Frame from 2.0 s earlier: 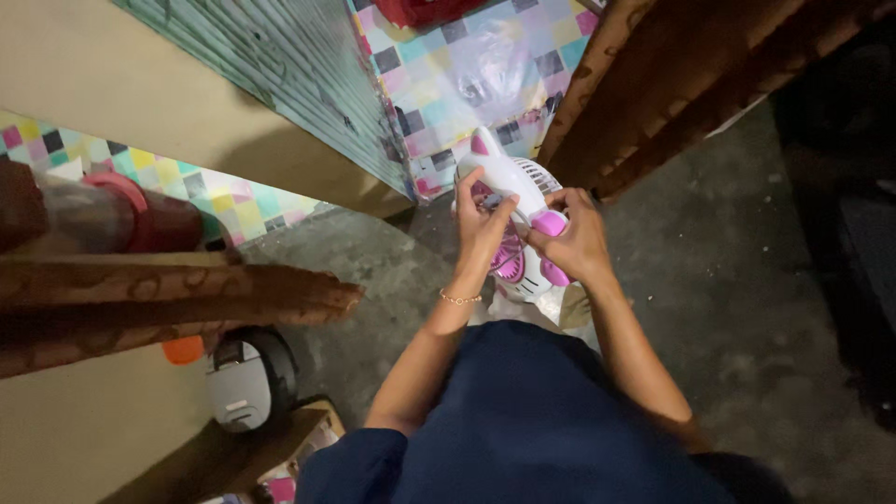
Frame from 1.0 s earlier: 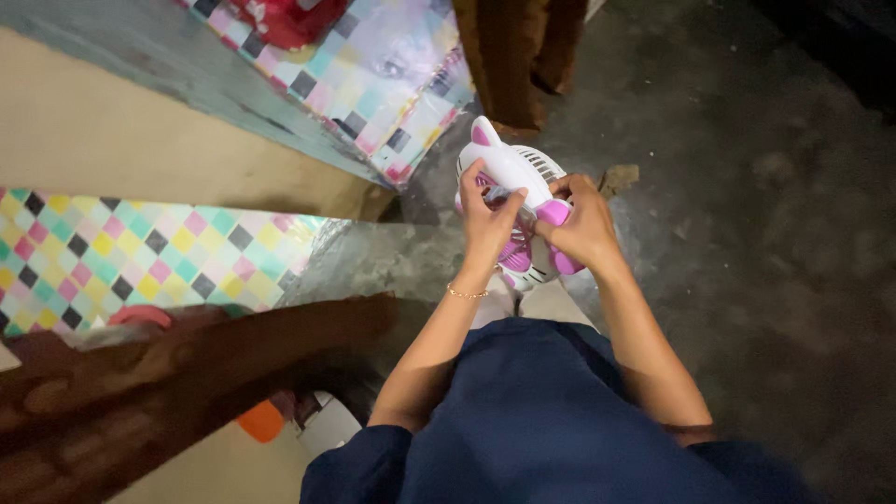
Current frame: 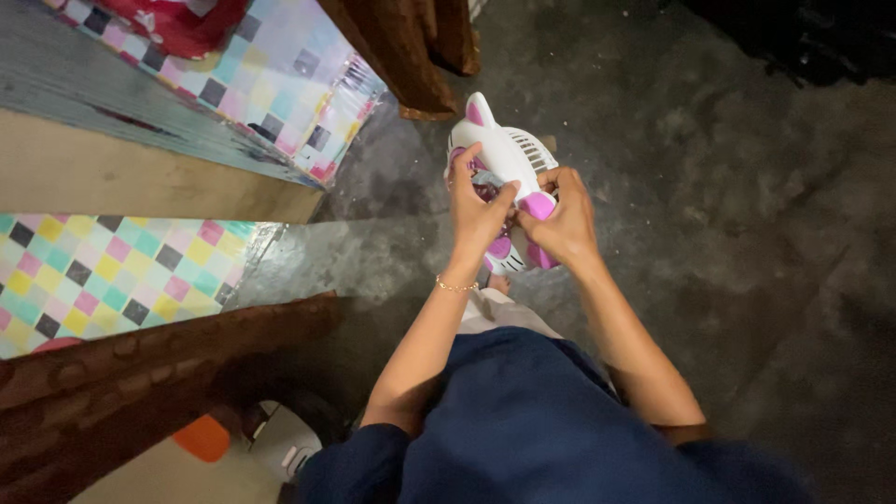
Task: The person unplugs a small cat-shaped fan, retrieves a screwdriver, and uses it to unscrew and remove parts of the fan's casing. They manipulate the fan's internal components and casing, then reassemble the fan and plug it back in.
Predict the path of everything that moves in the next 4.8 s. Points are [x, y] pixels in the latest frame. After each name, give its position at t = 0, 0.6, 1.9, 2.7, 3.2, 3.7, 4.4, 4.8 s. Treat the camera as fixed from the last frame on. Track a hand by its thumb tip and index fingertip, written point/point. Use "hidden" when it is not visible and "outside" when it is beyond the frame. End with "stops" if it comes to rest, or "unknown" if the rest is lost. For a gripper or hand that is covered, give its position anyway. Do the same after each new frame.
white and pink cat-shaped fan: [507, 175] [447, 166] [450, 174] [455, 173] [455, 175] stops
left hand: [514, 187]/[478, 147] [462, 177]/[426, 141] [457, 181]/[441, 165] [461, 186]/[443, 167] [460, 187]/[442, 169] [461, 185]/[441, 169] [459, 189]/[440, 171] [458, 197]/[442, 177]
right hand: [520, 213]/[542, 186] [469, 194]/[485, 167] [458, 188]/[467, 176] [460, 192]/[468, 179] [459, 196]/[469, 181] stops

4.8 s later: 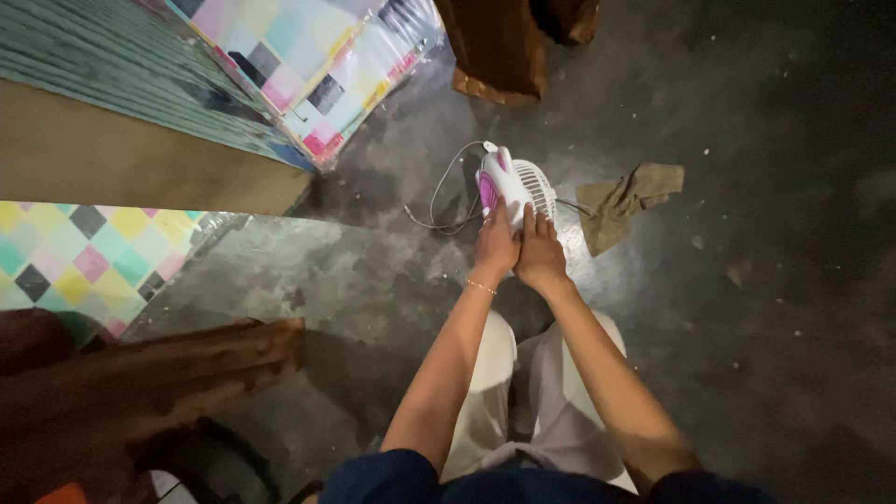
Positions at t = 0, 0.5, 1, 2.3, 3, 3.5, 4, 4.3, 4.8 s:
left hand: [516, 233]/[497, 195] [504, 250]/[463, 192] [397, 336]/[358, 238] outside outside unknown
right hand: [516, 240]/[532, 206] [507, 250]/[541, 189] [433, 325]/[481, 184] outside outside unknown

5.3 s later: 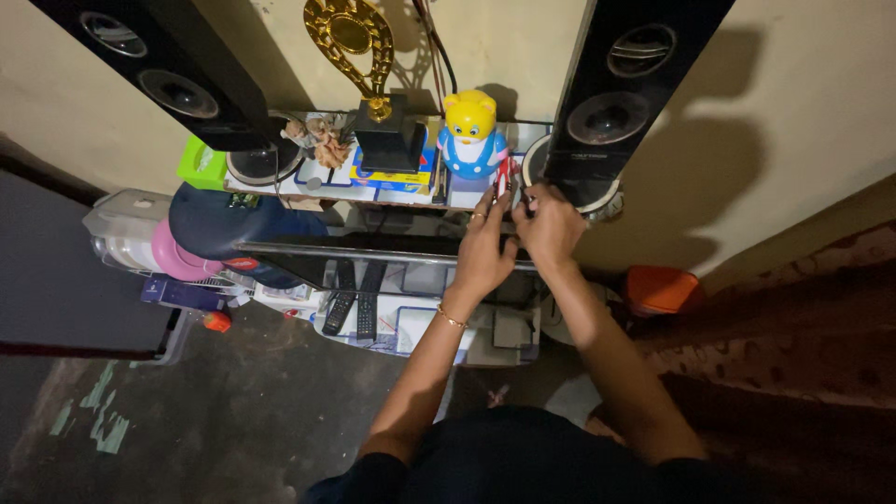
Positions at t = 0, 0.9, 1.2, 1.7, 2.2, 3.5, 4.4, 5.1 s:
small black-handled screwdriver: [526, 200] [503, 271] [494, 301] [460, 358] outside outside outside outside
left hand: [510, 242]/[504, 191] [501, 274]/[506, 259] [462, 299]/[457, 292] [407, 361]/[414, 349] [395, 503]/[415, 493] outside outside outside
right hand: [520, 205]/[528, 191] [520, 285]/[503, 278] [517, 297]/[513, 293] [510, 356]/[503, 344] [535, 503]/outside outside outside outside

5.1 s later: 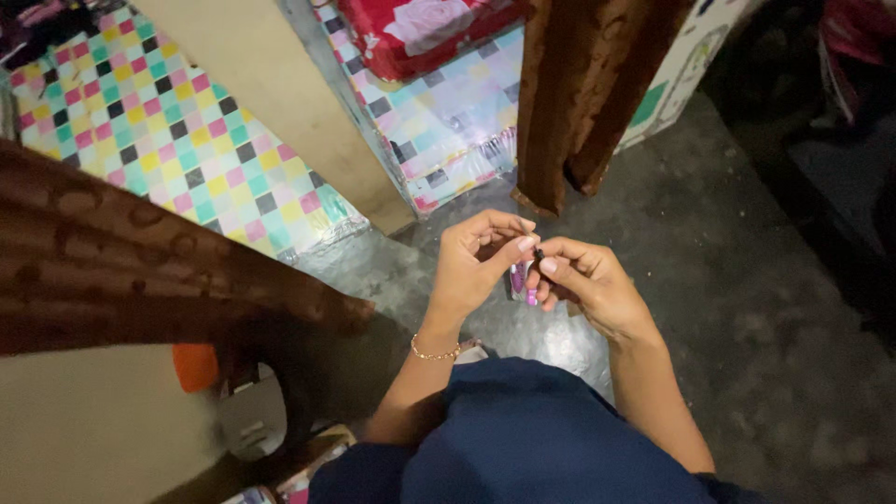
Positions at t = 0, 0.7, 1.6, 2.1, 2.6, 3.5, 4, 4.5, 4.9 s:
white and pink cat-shaped fan: [526, 280] [526, 280] [526, 280] [526, 280] [526, 280] [526, 280] [531, 263] stops
small black-handled screwdriver: [539, 255] [577, 246] [668, 268] [636, 264] [582, 278] [556, 287] stops
left hand: [529, 239]/[529, 226] [518, 225]/[529, 221] [599, 240]/[604, 237] [598, 249]/[602, 246] [549, 266]/[552, 263] [539, 283]/[541, 280] [541, 288]/[538, 276] [542, 293]/[524, 266] [535, 294]/[523, 266]
right hand: [544, 259]/[526, 261] [586, 248]/[562, 241] [674, 270]/[653, 265] [641, 267]/[627, 266] [585, 282]/[575, 280] [559, 289]/[553, 289] stops

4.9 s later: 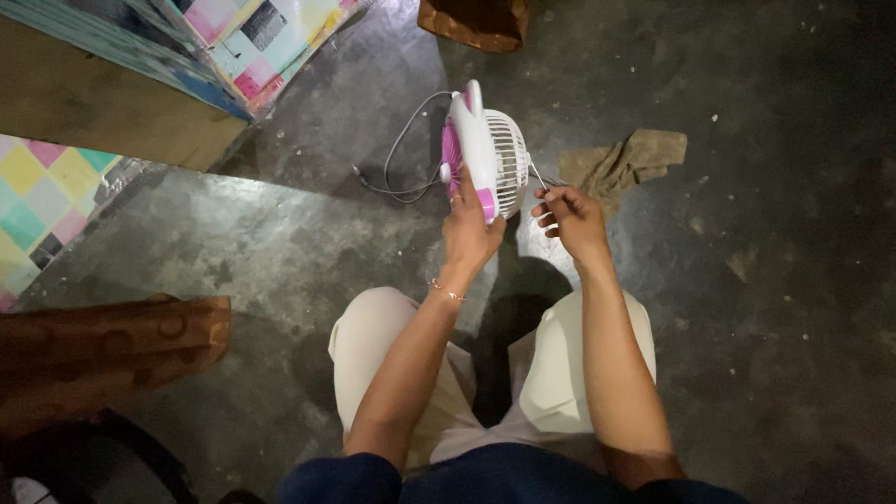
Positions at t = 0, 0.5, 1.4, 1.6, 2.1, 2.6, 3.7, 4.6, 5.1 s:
white and pink cat-shaped fan: [486, 153] [493, 159] [509, 171] [508, 167] [506, 172] [503, 170] [505, 170] [510, 167] [516, 165]
small black-handled screwdriver: [546, 189] [548, 188] [517, 185] [517, 172] [489, 191] [472, 200] [464, 203] [473, 189] [483, 183]
left hand: [498, 220]/[459, 167] [477, 200]/[452, 160] [464, 188]/[467, 157] [461, 180]/[465, 153] [447, 176]/[454, 154] [442, 161]/[445, 154] [447, 162]/[449, 163] [455, 159]/[456, 158] [462, 154]/[459, 156]
right hand: [551, 196]/[540, 198] [552, 195]/[542, 194] [522, 191]/[524, 188] [524, 175]/[521, 173] [500, 191]/[495, 190] [474, 211]/[481, 200] [465, 210]/[472, 199] [475, 193]/[480, 186] [483, 188]/[490, 184]

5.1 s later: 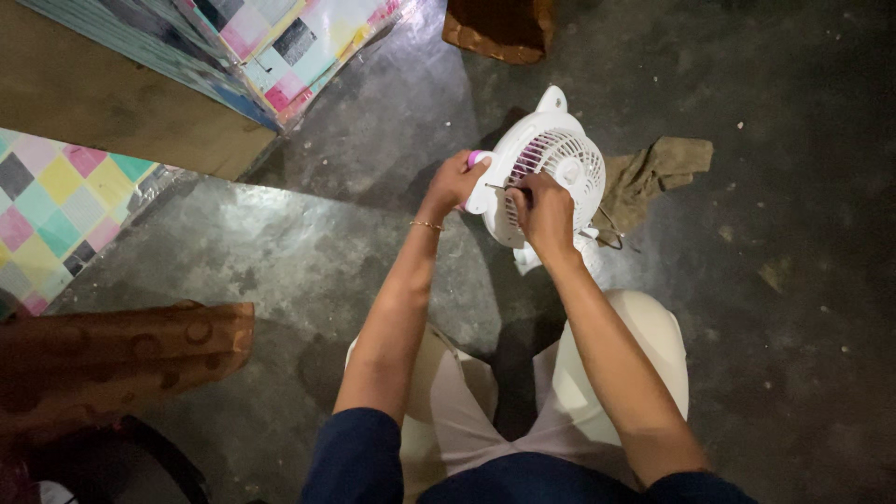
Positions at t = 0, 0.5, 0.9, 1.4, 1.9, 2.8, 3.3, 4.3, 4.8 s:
small black-handled screwdriver: [512, 188] [521, 187] [522, 181] [522, 183] [528, 180] stops
left hand: [488, 161]/[485, 163] [494, 159]/[486, 160] [497, 156]/[488, 159] [496, 156]/[488, 156] [509, 174]/[490, 146] [508, 178]/[507, 172] stops
right hand: [512, 192]/[520, 188] [522, 196]/[527, 183] [531, 181]/[530, 177] [527, 195]/[519, 181] [522, 183]/[531, 178] [538, 174]/[543, 175] [535, 182]/[538, 176] [537, 171]/[541, 170] [538, 181]/[534, 171]

